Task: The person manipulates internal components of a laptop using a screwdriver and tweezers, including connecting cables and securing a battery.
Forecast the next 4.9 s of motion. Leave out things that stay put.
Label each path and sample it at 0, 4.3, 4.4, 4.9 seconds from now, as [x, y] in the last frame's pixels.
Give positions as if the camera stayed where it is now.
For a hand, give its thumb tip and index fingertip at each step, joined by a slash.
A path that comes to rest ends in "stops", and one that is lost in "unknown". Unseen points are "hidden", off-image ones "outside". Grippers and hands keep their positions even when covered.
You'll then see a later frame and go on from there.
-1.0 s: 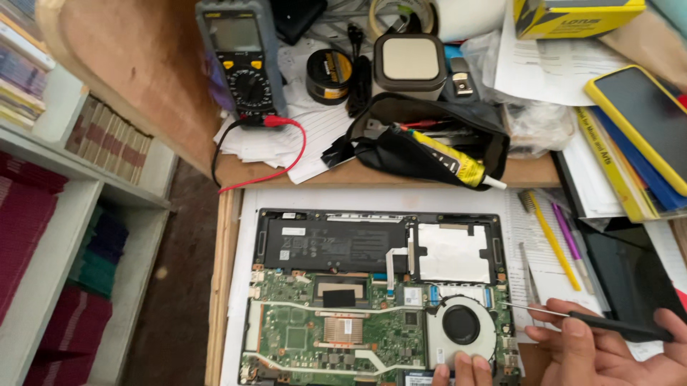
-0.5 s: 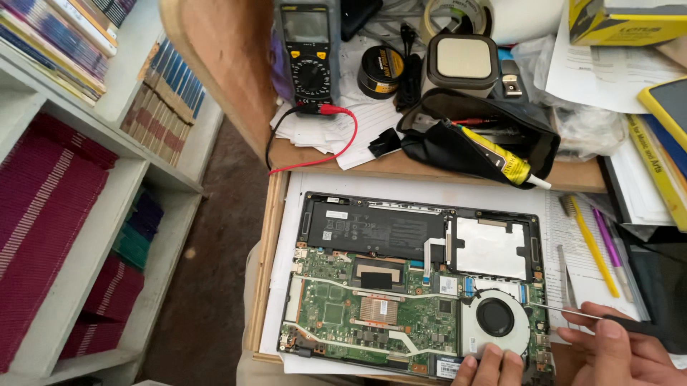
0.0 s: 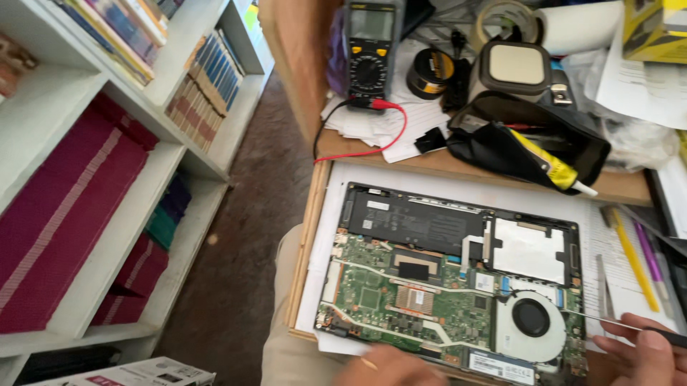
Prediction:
black-handled precision screwdriver: [649, 331] outside outside [626, 328]
left hand: [426, 369]/outside [323, 332]/[312, 271] [332, 323]/[322, 276] [347, 323]/[333, 274]
right hand: [650, 328]/[623, 320] outside outside [596, 321]/outside

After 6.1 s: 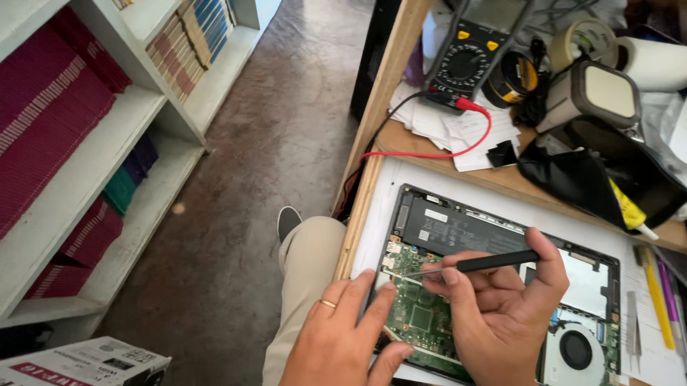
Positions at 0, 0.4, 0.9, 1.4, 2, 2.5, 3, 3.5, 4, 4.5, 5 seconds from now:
black-handled precision screwdriver: [478, 264] [464, 262] [455, 268] [429, 259] [430, 265] [431, 270] [431, 271] [429, 268] [594, 315] [674, 338] outside
left hand: [408, 345]/[394, 288] [408, 348]/[391, 289] [408, 348]/[391, 288] [389, 289]/[391, 263] [416, 274]/[423, 266] [386, 264]/[415, 251] [377, 282]/[380, 269] [378, 280]/[382, 268] [379, 279]/[383, 268] [371, 292]/[399, 275] [363, 311]/[412, 279]
right hand: [455, 271]/[526, 237] [443, 269]/[508, 238] [434, 280]/[491, 250] [432, 265]/[440, 234] [420, 257]/[411, 240] [447, 270]/[428, 227] [439, 273]/[431, 234] [419, 277]/[425, 231] [423, 280]/[416, 245] [668, 368]/outside outside

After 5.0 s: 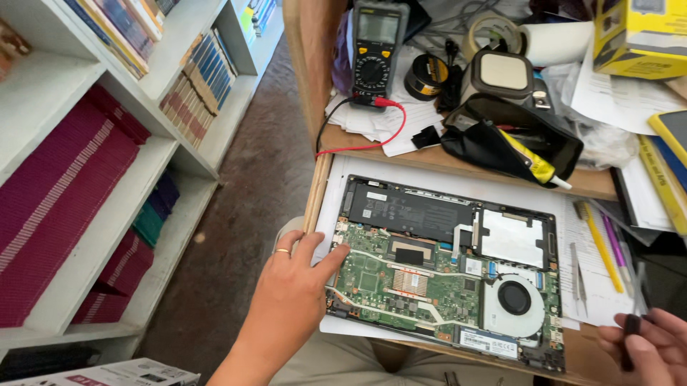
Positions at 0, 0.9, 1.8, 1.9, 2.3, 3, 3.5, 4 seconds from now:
black-handled precision screwdriver: [632, 320] [648, 327] outside outside outside outside [608, 316] [601, 312]
left hand: [307, 279]/[344, 248] [349, 326]/[309, 263] [310, 274]/[305, 264] [315, 289]/[312, 276] [599, 359]/[601, 329] [669, 346]/[662, 341] [357, 214]/[355, 222] [317, 206]/[330, 189]
right hand: [638, 341]/[651, 316] [635, 334]/[662, 322] outside outside outside outside [612, 321]/[622, 313] [612, 324]/[618, 313]

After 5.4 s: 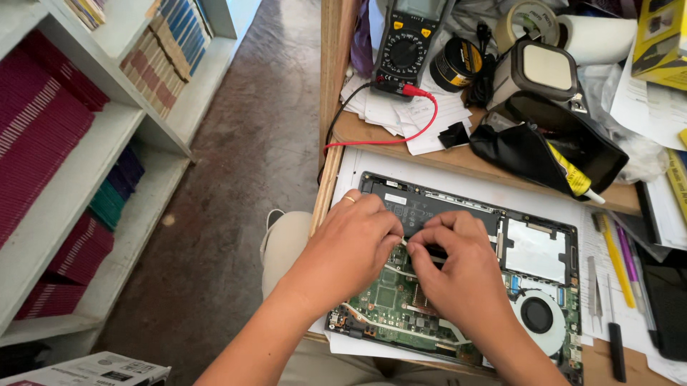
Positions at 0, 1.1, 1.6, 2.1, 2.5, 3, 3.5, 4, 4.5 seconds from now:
left hand: [396, 238]/[392, 242] [397, 244]/[388, 248] [386, 239]/[385, 250] [385, 243]/[381, 247] stops
right hand: [415, 248]/[410, 247] [415, 240]/[413, 235] [410, 239]/[417, 235] [408, 240]/[417, 236] [409, 238]/[415, 234] [409, 240]/[409, 235] [411, 237]/[415, 232] stops

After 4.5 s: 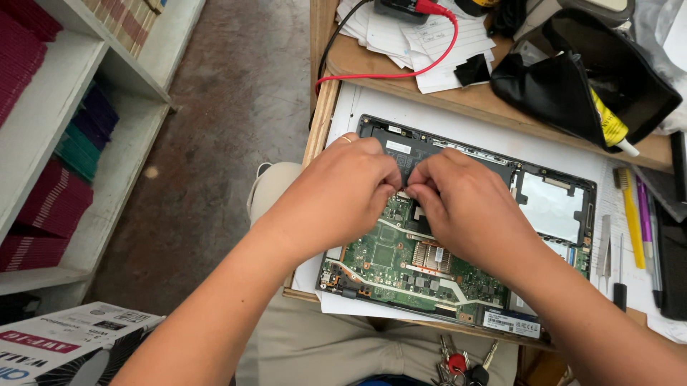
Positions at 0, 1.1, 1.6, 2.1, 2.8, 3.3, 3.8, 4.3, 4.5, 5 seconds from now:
left hand: [387, 187]/[380, 196] [386, 187]/[385, 197] [381, 190]/[378, 200] [383, 195]/[380, 202] [384, 193]/[385, 201] [379, 194]/[373, 213] [382, 194]/[378, 212] [376, 198]/[371, 214] [384, 192]/[382, 199] [391, 193]/[392, 199]
right hand: [419, 191]/[421, 187] [419, 195]/[424, 188] [416, 192]/[420, 189] [416, 194]/[417, 189] [420, 195]/[420, 191] [418, 202]/[413, 194] [414, 198]/[415, 198] [415, 200]/[419, 193] [417, 197]/[416, 194] [415, 197]/[420, 201]

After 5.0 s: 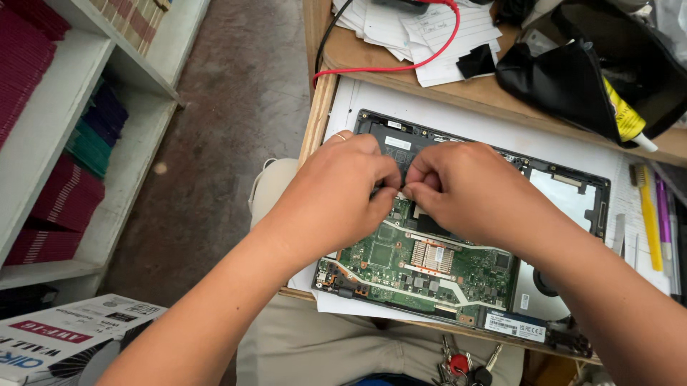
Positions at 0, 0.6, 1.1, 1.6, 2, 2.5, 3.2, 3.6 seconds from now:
left hand: [388, 189]/[390, 194] [387, 185]/[388, 191] [387, 187]/[381, 195] [341, 164]/[343, 154] [304, 210]/[305, 175] [308, 209]/[311, 171] [315, 208]/[316, 178] [318, 212]/[321, 181]
right hand: [414, 192]/[419, 197] [415, 193]/[415, 199] [413, 196]/[417, 191] [410, 195]/[412, 189] stops

